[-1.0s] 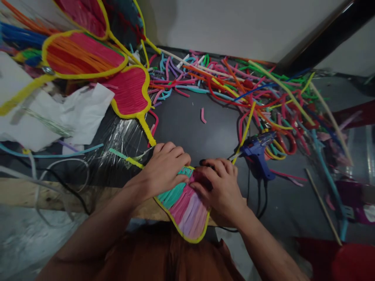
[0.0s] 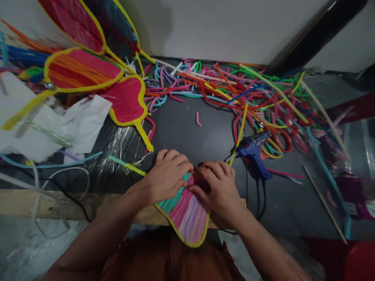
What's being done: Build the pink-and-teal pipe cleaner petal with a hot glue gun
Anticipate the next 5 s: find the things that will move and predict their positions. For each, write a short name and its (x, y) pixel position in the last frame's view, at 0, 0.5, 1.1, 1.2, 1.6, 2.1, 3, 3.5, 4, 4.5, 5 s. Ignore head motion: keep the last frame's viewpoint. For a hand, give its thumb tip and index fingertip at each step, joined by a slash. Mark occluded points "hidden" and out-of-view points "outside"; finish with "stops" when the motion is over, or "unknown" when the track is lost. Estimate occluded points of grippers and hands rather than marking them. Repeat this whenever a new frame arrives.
pink-and-teal pipe cleaner petal: (184, 206) (183, 205) (183, 205) (183, 205) (183, 205) (183, 205) (183, 206) (185, 205) (182, 198) stops
left hand: (187, 179)/(190, 173) (185, 180)/(189, 173) (185, 180)/(189, 173) (186, 179)/(189, 173) (187, 180)/(189, 174) (186, 181)/(189, 174) (186, 180)/(189, 174) (186, 184)/(190, 173) (197, 233)/(196, 195) stops
right hand: (190, 185)/(195, 172) (191, 184)/(195, 175) (190, 185)/(196, 176) (191, 185)/(196, 176) (190, 186)/(196, 177) (190, 186)/(195, 177) (192, 185)/(194, 175) (194, 185)/(196, 172) (206, 179)/(192, 173) (205, 177)/(191, 175) (204, 176)/(191, 174)

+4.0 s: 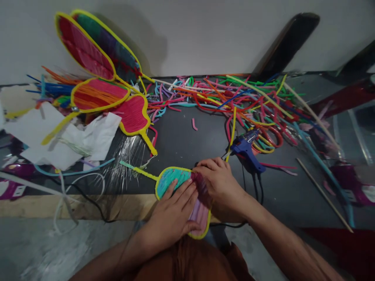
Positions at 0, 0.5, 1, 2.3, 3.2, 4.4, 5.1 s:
left hand: (201, 227)/(198, 193) (202, 226)/(198, 193) (202, 226)/(198, 192) (202, 224)/(198, 191) (203, 224)/(198, 191) (202, 223)/(199, 191) (183, 177)/(190, 167)
right hand: (205, 176)/(193, 171) (204, 174)/(192, 174) (204, 173)/(192, 173) (203, 174)/(192, 174) (203, 174)/(192, 174) (205, 174)/(191, 172) (202, 208)/(196, 196)

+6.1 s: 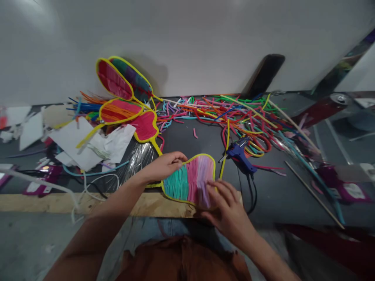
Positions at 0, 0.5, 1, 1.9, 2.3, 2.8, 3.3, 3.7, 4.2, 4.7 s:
pink-and-teal pipe cleaner petal: (189, 181) (195, 160) (193, 161) (183, 158) (186, 158) (186, 157) (197, 131) (170, 131) (171, 134) (180, 159)
left hand: (183, 165)/(187, 162) (176, 157)/(179, 158) (175, 157)/(179, 158) (165, 155)/(169, 152) (164, 155)/(168, 148) (166, 153)/(170, 146) (179, 180)/(180, 172) (166, 178)/(168, 171) (165, 182)/(167, 175) (166, 204)/(169, 196)
right hand: (208, 205)/(208, 186) (220, 151)/(215, 149) (212, 145)/(210, 145) (199, 159)/(194, 155) (201, 158)/(195, 154) (202, 158)/(197, 153) (216, 146)/(210, 137) (204, 188)/(197, 183) (230, 176)/(222, 174) (227, 175)/(231, 180)

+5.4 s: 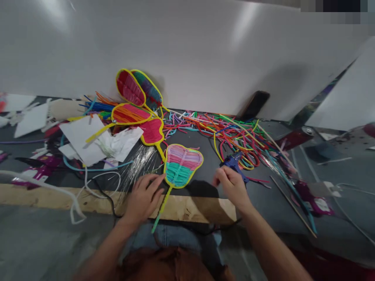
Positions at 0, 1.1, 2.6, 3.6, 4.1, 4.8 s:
pink-and-teal pipe cleaner petal: (182, 165) (182, 165) (182, 161) (176, 139) (193, 136) (186, 137)
blue hot glue gun: (234, 165) (232, 168) (260, 167) stops
left hand: (160, 187)/(165, 176) (158, 193)/(162, 181) (181, 184)/(183, 179) (161, 140)/(162, 148) (189, 153)/(188, 147) (188, 153)/(189, 145)
right hand: (214, 168)/(213, 176) (234, 153)/(235, 159) (260, 174)/(265, 166) (189, 154)/(188, 156) (203, 148)/(203, 142) (211, 147)/(210, 149)

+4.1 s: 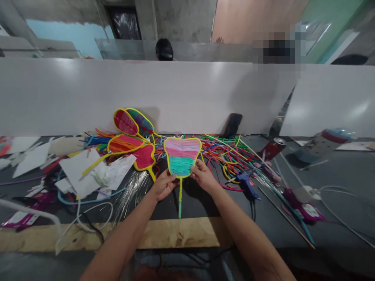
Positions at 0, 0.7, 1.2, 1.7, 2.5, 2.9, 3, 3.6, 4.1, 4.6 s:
pink-and-teal pipe cleaner petal: (182, 157) (176, 159) (174, 160) (173, 158) (173, 158) (168, 156) (160, 152) (151, 150) (137, 151) (138, 153)
bent yellow pipe cleaner: hidden hidden hidden hidden (241, 134) (268, 109) (250, 119) (231, 146) stops
left hand: (178, 174)/(178, 168) (179, 173)/(180, 165) (177, 173)/(177, 165) (176, 171)/(176, 163) (177, 170)/(176, 162) (172, 170)/(171, 162) (166, 168)/(163, 160) (161, 165)/(155, 160) (153, 163)/(147, 158) (154, 164)/(148, 160)
right hand: (190, 167)/(191, 162) (199, 165)/(199, 168) (207, 161)/(208, 166) (227, 159)/(227, 161) (259, 137)/(255, 137) (278, 129)/(274, 129) (269, 132)/(266, 133) (226, 164)/(229, 166) (215, 155)/(211, 154) (209, 151)/(207, 152)

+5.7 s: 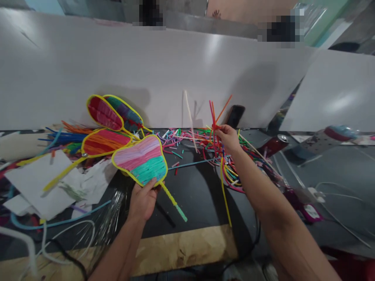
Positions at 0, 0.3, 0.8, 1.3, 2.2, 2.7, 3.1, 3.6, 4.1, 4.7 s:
pink-and-teal pipe cleaner petal: (142, 162) (136, 161) (153, 162) (171, 167) (172, 173) (171, 178) stops
long yellow pipe cleaner: (225, 194) (225, 194) (225, 194) (225, 202) (229, 256) (219, 280) (226, 236) (221, 245) (218, 245) (218, 258)
bunch of red and orange pipe cleaners: (215, 123) (209, 130) (211, 143) hidden hidden hidden hidden hidden hidden hidden
left hand: (158, 177)/(151, 170) (155, 176)/(147, 169) (166, 179)/(160, 170) (178, 184)/(174, 174) (195, 212)/(190, 201) (196, 219)/(190, 206) (188, 222)/(188, 215) (188, 226)/(186, 220) (186, 225)/(187, 221) (184, 226)/(185, 219)
right hand: (216, 129)/(216, 129) (205, 145)/(200, 141) (200, 173)/(199, 169) (217, 185)/(216, 186) (214, 236)/(205, 226) (195, 228)/(189, 214) (207, 221)/(203, 221) (202, 228)/(196, 227) (198, 224)/(195, 226) (189, 225)/(190, 235)

